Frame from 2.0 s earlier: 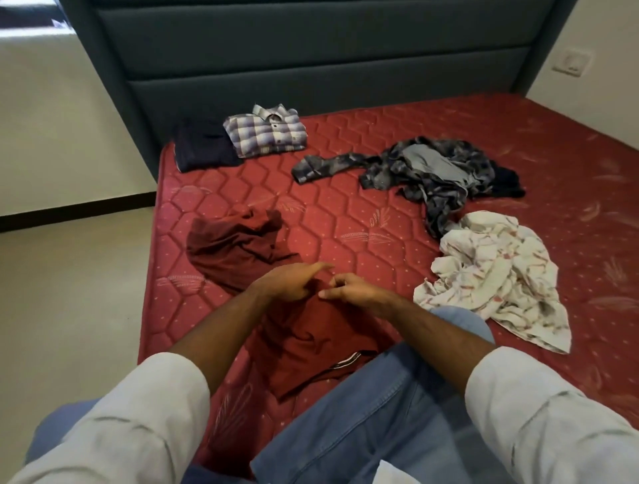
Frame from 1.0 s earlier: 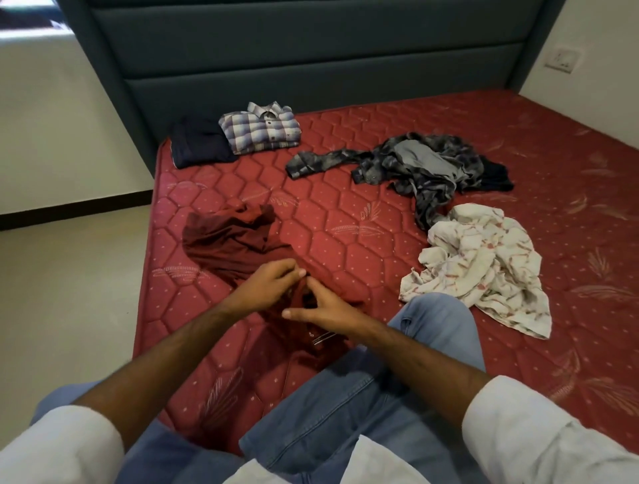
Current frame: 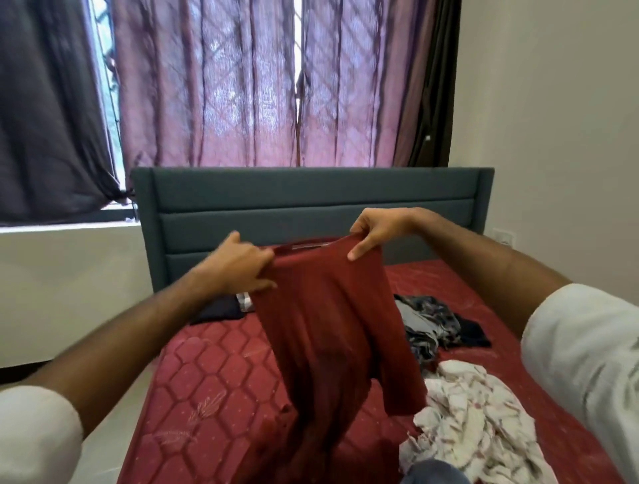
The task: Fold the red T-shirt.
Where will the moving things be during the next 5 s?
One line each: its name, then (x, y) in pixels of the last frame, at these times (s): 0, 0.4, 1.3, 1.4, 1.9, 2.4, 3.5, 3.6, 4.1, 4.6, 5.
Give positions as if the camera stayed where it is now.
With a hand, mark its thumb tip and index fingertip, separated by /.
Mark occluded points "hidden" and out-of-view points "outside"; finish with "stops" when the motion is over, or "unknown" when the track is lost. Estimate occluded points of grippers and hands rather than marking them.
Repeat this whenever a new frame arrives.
red T-shirt: (329, 339) (267, 275) (276, 319) (287, 322) (297, 318) (281, 312) (252, 310) (249, 304) (213, 298) (183, 308) (190, 322)
left hand: (280, 285)/(271, 259) (260, 193)/(242, 178) (250, 239)/(236, 229) (279, 239)/(272, 232) (303, 208)/(284, 219) (245, 202)/(246, 203) (258, 180)/(251, 182) (239, 166)/(239, 165) (185, 160)/(186, 160) (155, 170)/(161, 170) (130, 174)/(131, 174)
right hand: (348, 257)/(357, 255) (321, 187)/(326, 188) (318, 219)/(319, 223) (304, 215)/(301, 219) (302, 216)/(307, 223) (324, 223)/(331, 238) (280, 232)/(288, 216) (273, 275)/(283, 263) (249, 360)/(258, 366) (220, 376)/(221, 383) (268, 327)/(268, 326)

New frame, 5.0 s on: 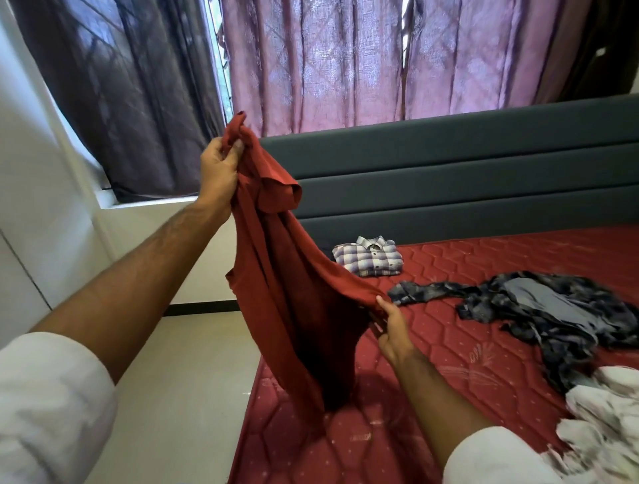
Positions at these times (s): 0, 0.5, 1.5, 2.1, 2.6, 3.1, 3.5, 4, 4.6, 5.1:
red T-shirt: (300, 289) (347, 298) (365, 152) (377, 368) (372, 384) (384, 387) (386, 386) (382, 393) stops
left hand: (243, 143)/(244, 143) (262, 185)/(252, 189) (271, 83)/(276, 73) (287, 402)/(287, 401) (287, 459)/(276, 439) (298, 441)/(278, 416) outside/(320, 463) (285, 459)/(283, 463) (276, 449)/(278, 445) (279, 465)/outside
right hand: (375, 300)/(374, 300) (471, 244)/(478, 255) (512, 71)/(505, 75) (510, 402)/(517, 402) (516, 443)/(528, 445) (522, 454)/(521, 417) outside outside (327, 462)/(327, 456) outside

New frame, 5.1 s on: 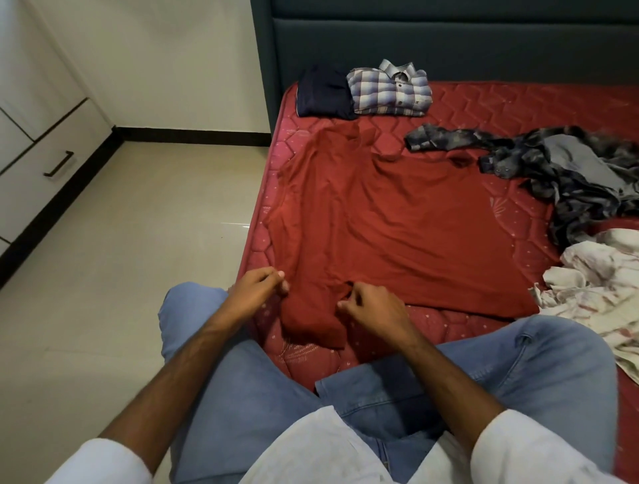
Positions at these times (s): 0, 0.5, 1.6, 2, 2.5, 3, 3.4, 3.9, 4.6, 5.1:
red T-shirt: (386, 230) (388, 229) (376, 233) (375, 234) (375, 234) (391, 212) (396, 208) (396, 210) (362, 204) (358, 202)
left hand: (283, 277)/(283, 291) (266, 277)/(288, 255) (243, 237)/(240, 222) (334, 285)/(325, 272) (341, 217)/(340, 208) (368, 171)/(368, 160) (368, 171)/(369, 154) (369, 171)/(369, 155) (313, 142)/(304, 142) (322, 148)/(323, 140)
right hand: (341, 303)/(357, 307) (332, 285)/(328, 283) (298, 328)/(287, 309) (396, 310)/(394, 291) (422, 224)/(417, 217) (447, 167)/(454, 161) (469, 155)/(479, 153) (481, 159)/(482, 159) (365, 130)/(367, 127) (360, 120)/(364, 132)

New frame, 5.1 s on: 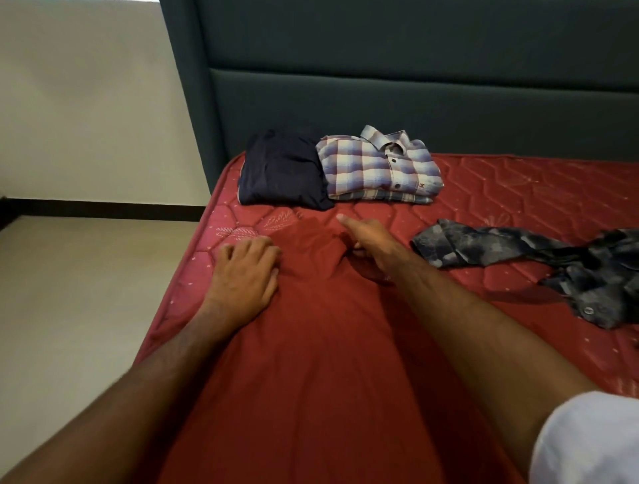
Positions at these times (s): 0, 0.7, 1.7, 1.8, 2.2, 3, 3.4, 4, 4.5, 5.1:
red T-shirt: (339, 369) (357, 397) outside outside outside (388, 475) (386, 430) (376, 384) (389, 393) (351, 389)
left hand: (272, 271)/(274, 254) (275, 275)/(273, 246) outside outside outside outside (191, 448)/(211, 425) (223, 383)/(213, 347) outside outside
right hand: (339, 216)/(344, 231) (391, 248)/(396, 246) outside outside outside outside outside (510, 423)/(523, 408) (258, 452)/(247, 411) (227, 341)/(234, 341)

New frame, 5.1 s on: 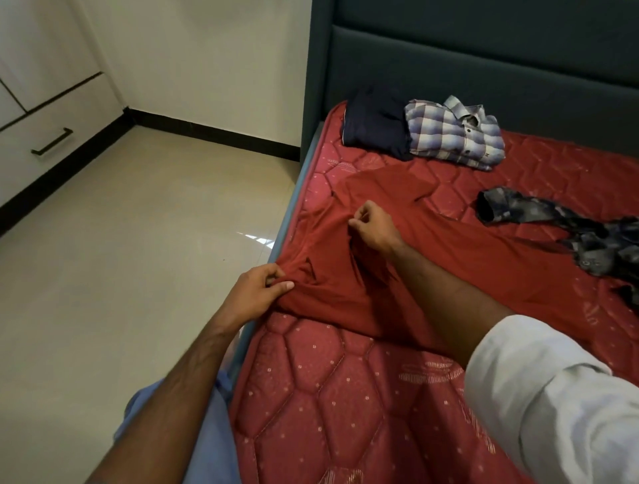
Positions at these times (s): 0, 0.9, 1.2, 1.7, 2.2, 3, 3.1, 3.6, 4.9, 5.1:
red T-shirt: (414, 271) (414, 269) (420, 275) (419, 274) (415, 271) (422, 273) (422, 272) (415, 274) (444, 323) (438, 348)
left hand: (292, 286)/(286, 288) (274, 285)/(278, 274) (324, 286)/(328, 270) (332, 286)/(326, 258) (347, 282)/(351, 266) (308, 267)/(303, 247) (308, 273)/(303, 248) (348, 300)/(344, 272) (319, 370)/(384, 353) (310, 405)/(379, 383)
right hand: (349, 226)/(355, 226) (358, 216)/(359, 214) (366, 257)/(374, 235) (378, 242)/(383, 237) (360, 235)/(360, 234) (373, 308)/(345, 288) (377, 311)/(356, 294) (393, 284)/(396, 271) (586, 449)/(515, 410) outside/(512, 438)

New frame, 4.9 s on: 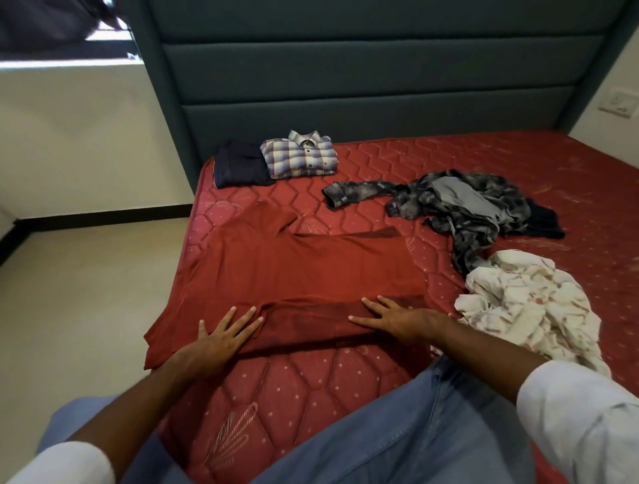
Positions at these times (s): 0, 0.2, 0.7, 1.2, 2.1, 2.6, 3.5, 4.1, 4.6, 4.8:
red T-shirt: (300, 284) (299, 302) (306, 312) (313, 318) (298, 317) (302, 326) (303, 330) (304, 328) (300, 329) (300, 332)
left hand: (214, 352)/(261, 321) (210, 380)/(260, 342) (258, 303)/(260, 292) (273, 234)/(290, 224) (240, 238)/(252, 227) (248, 326)/(259, 304) (326, 307)/(320, 300) (309, 305)/(314, 300) (316, 314)/(318, 305) (299, 280)/(295, 274)
right hand: (405, 326)/(351, 319) (414, 348)/(357, 339) (372, 292)/(372, 296) (362, 253)/(365, 242) (383, 244)/(380, 240) (406, 290)/(388, 272) (398, 268)/(404, 262) (400, 257)/(409, 262) (409, 262)/(408, 260) (399, 254)/(401, 255)

